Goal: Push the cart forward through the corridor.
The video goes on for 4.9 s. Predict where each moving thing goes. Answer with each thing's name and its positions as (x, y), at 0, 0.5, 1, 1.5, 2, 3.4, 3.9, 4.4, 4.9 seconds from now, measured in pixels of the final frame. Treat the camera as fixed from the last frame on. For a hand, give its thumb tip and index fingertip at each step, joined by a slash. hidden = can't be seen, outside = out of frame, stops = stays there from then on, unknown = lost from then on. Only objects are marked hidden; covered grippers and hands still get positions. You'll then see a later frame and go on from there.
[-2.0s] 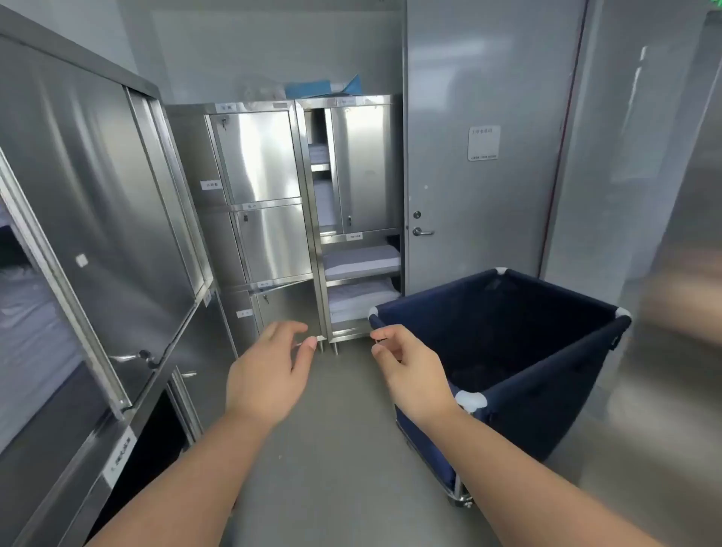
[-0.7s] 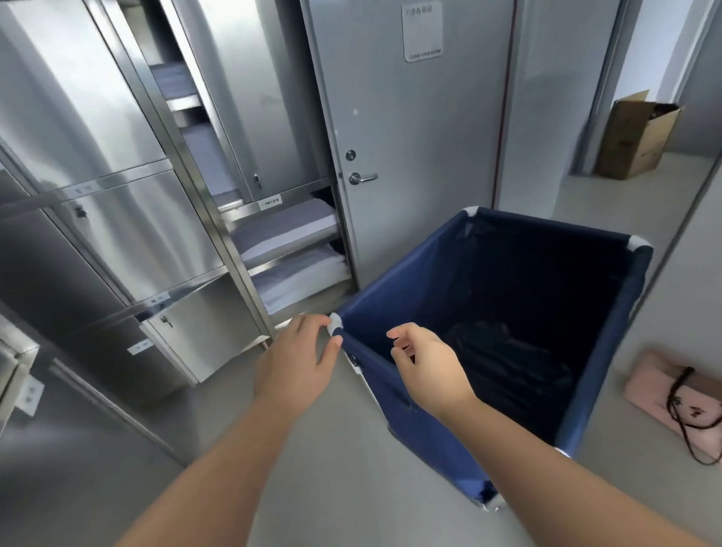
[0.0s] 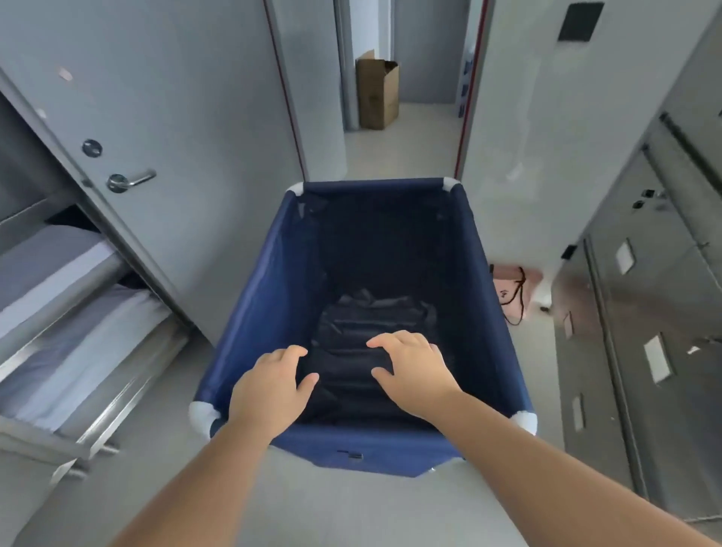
blue fabric laundry cart: (370, 316) (370, 316) (370, 305) (371, 297) (371, 286) (377, 234) (377, 214) (373, 196) (373, 181)
left hand: (313, 369)/(303, 349) (329, 398)/(322, 376) (352, 439)/(333, 411) (355, 409)/(331, 383) (350, 375)/(321, 374) (378, 265)/(357, 274) (372, 225)/(356, 237) (364, 194)/(351, 207) (360, 174)/(351, 185)
right hand: (376, 363)/(369, 337) (373, 404)/(378, 367) (359, 432)/(377, 399) (361, 405)/(384, 375) (356, 374)/(378, 351) (382, 263)/(393, 258) (376, 225)/(387, 223) (368, 196)/(379, 198) (363, 176)/(375, 181)

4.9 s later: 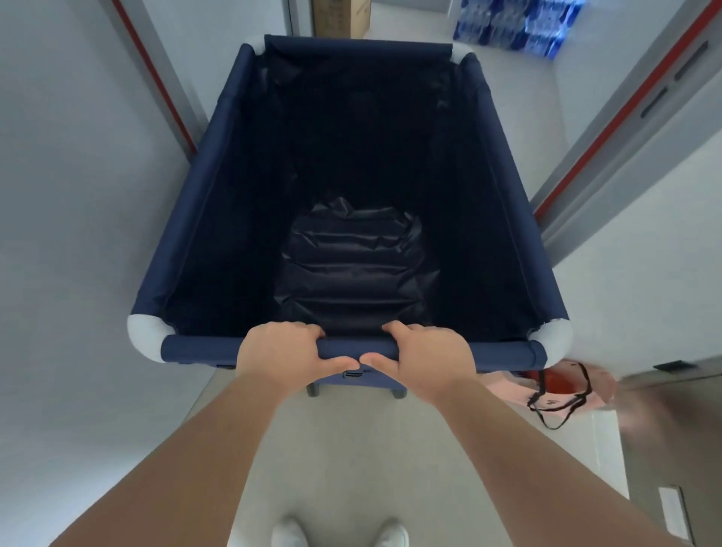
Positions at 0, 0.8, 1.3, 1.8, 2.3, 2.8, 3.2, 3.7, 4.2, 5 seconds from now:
blue fabric laundry cart: (354, 210) (319, 117) (328, 76) (335, 41) (347, 15) outside outside outside outside outside
left hand: (357, 361)/(325, 336) (302, 224)/(284, 228) (311, 165)/(293, 175) (317, 118)/(298, 131) (324, 74)/(304, 94) (360, 49)/(341, 70) (375, 38)/(357, 58) (383, 37)/(364, 45) (422, 40)/(415, 48) (442, 36)/(430, 51)
right hand: (364, 354)/(387, 326) (311, 225)/(352, 238) (317, 165)/(351, 182) (322, 128)/(352, 139) (334, 99)/(359, 104) (370, 71)/(391, 77) (387, 61)/(407, 64) (391, 62)/(412, 67) (427, 41)/(442, 61) (444, 36)/(462, 61)

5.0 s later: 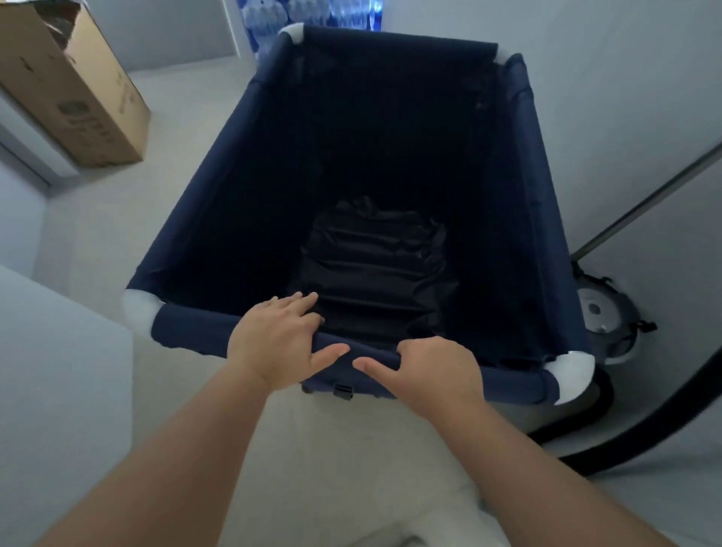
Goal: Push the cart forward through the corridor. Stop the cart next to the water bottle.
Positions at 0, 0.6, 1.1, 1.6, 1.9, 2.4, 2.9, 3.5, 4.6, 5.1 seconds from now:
blue fabric laundry cart: (378, 214) (419, 183) (412, 137) (405, 82) (425, 55) (435, 27) (435, 10) outside outside outside
left hand: (344, 339)/(317, 321) (412, 303)/(373, 303) (406, 244)/(365, 257) (401, 175)/(365, 188) (421, 140)/(385, 156) (449, 104)/(417, 121) (457, 74)/(428, 93) (473, 60)/(445, 81) (491, 41)/(467, 61) (480, 28)/(475, 41)
right hand: (358, 361)/(413, 377) (431, 316)/(474, 330) (423, 250)/(462, 270) (413, 178)/(447, 200) (431, 145)/(462, 165) (464, 98)/(484, 124) (475, 84)/(487, 94) (488, 62)/(499, 75) (506, 45)/(511, 58) (509, 40)/(518, 42)

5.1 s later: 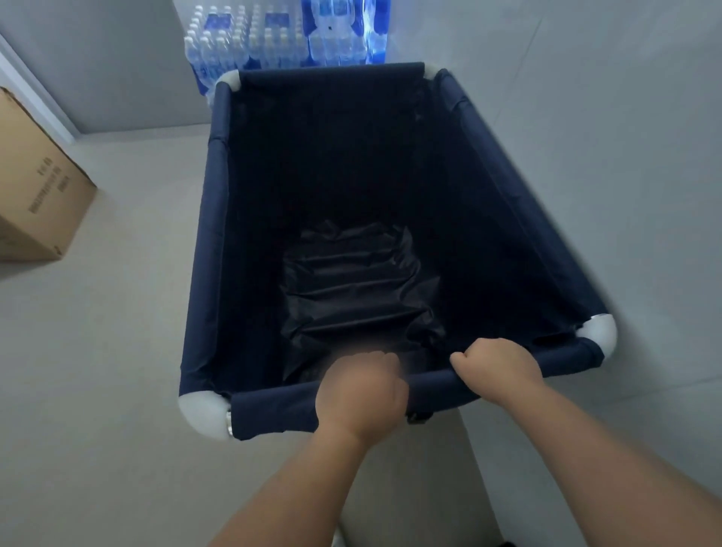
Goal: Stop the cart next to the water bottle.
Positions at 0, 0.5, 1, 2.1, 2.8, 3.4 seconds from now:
blue fabric laundry cart: (370, 239) (372, 223) (393, 212) (380, 207) (375, 207) (374, 204)
left hand: (391, 372)/(387, 379) (400, 361)/(392, 371) (371, 333)/(372, 346) (341, 304)/(336, 320) stops
right hand: (466, 355)/(479, 375) (463, 340)/(469, 356) (448, 328)/(458, 346) (423, 306)/(424, 297) (422, 313)/(421, 305) (423, 305)/(421, 298)

